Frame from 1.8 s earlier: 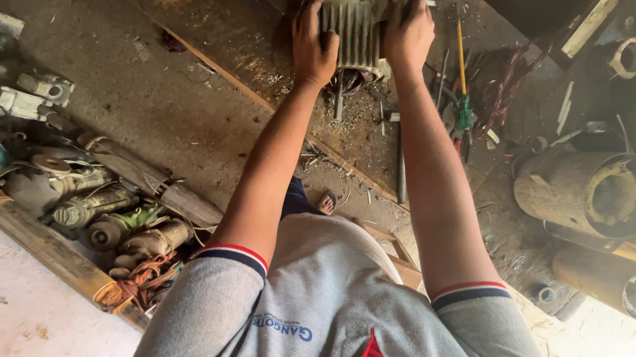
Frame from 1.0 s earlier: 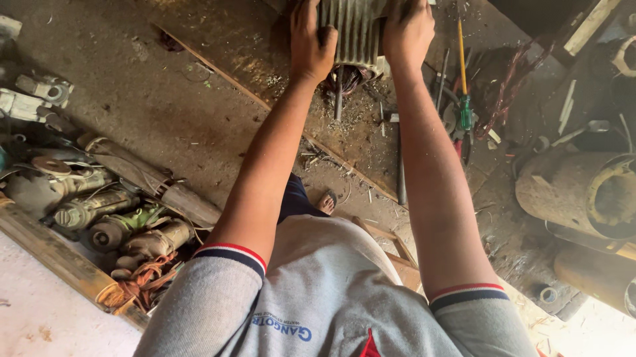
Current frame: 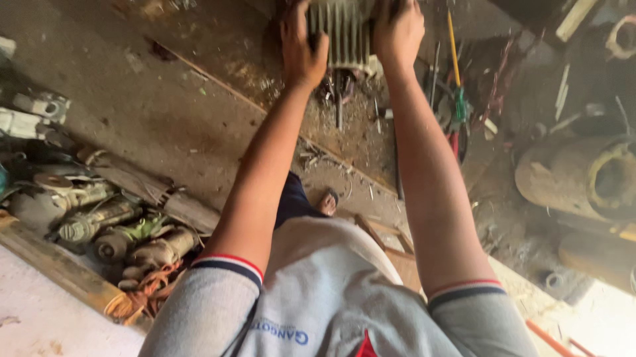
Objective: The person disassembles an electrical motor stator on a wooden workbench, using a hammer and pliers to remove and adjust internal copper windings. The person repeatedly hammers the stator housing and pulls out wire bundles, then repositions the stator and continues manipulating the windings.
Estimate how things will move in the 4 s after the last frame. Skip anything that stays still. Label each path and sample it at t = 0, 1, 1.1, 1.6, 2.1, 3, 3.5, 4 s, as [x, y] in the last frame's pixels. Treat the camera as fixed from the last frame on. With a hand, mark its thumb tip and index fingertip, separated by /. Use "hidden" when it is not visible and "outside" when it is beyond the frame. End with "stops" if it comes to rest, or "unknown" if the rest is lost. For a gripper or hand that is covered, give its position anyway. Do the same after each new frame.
left hand: [321, 33]/outside [322, 35]/[309, 1] [323, 34]/outside [322, 34]/outside [322, 33]/outside [322, 33]/outside [326, 35]/[304, 4] [378, 41]/[388, 15]
right hand: outside outside/[397, 0] outside/[396, 0] outside/[395, 1] outside/[394, 2] outside/[394, 4] [390, 5]/[398, 8] [384, 80]/[384, 83]

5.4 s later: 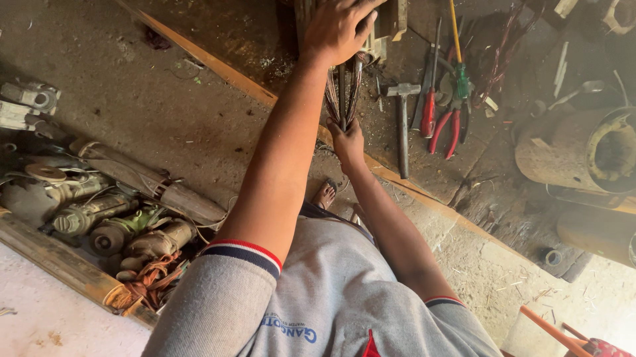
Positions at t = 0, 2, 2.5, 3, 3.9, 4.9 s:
bundle of copper winding wire: [344, 97] [339, 106] [334, 132] [338, 131] [341, 142] [417, 205]
forked steel rod: [343, 99] [338, 103] [334, 114] [339, 117] [345, 119] outside
right hand: [329, 121]/[337, 119] [322, 139]/[331, 135] [323, 169]/[330, 164] [344, 148]/[336, 154] [349, 165]/[347, 160] [408, 241]/[407, 229]

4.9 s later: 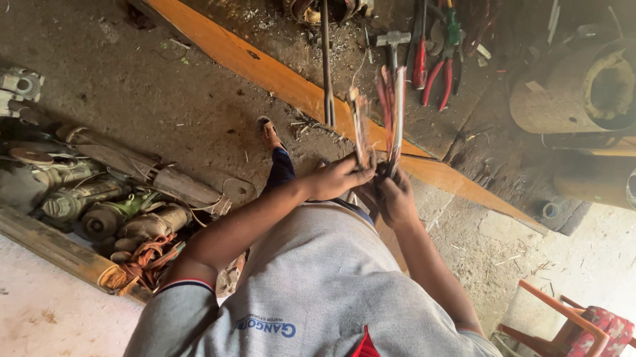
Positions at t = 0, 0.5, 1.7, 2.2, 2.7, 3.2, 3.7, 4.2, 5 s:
ribbed metal motor stator housing: [323, 7] [323, 7] [323, 7] [323, 7] [323, 7] [323, 7] outside [311, 16] outside
bundle of copper winding wire: [379, 129] [372, 113] [383, 74] [506, 34] [500, 21] stops
left hand: [368, 174]/[378, 164] [389, 133]/[398, 111] [391, 51]/[389, 57] [335, 58]/[341, 55] [271, 44]/[270, 35] outside outside [268, 12]/outside outside
right hand: [377, 176]/[376, 165] [386, 169]/[389, 149] [349, 91]/[356, 75] [487, 12]/[505, 17] [427, 45]/[442, 36] [345, 7]/outside outside [326, 12]/outside outside

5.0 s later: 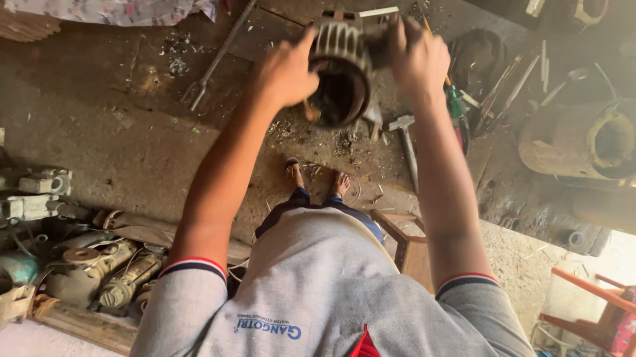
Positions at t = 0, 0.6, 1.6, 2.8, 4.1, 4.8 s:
ribbed metal motor stator housing: [338, 71] [345, 42] [342, 76] [352, 83] stops
red-handled screwdriver: [425, 130] [425, 130] [425, 130] [425, 130] [447, 119] [451, 143]
left hand: [304, 79]/[308, 27] [346, 10]/[342, 3] [354, 50]/[361, 24] [296, 72]/[300, 69] [338, 91]/[339, 83] [369, 25]/[358, 27]
right hand: [399, 24]/[400, 30] [410, 58]/[420, 57] [399, 105]/[394, 114] [400, 119]/[395, 122] [451, 158]/[459, 142] [447, 158]/[430, 145]

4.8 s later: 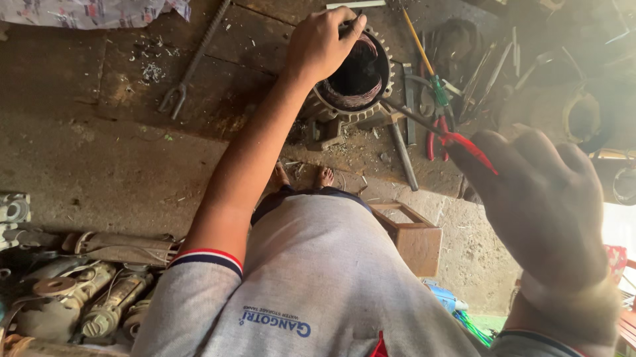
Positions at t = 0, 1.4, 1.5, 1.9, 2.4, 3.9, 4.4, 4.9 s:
red-handled screwdriver: [442, 134] [408, 121] [407, 118] [412, 171] [394, 167] hidden [480, 87] [439, 126]
right hand: [475, 158]/[455, 146] [426, 130]/[426, 133] [426, 129]/[421, 126] [423, 177]/[430, 165] [398, 181]/[405, 165] unknown

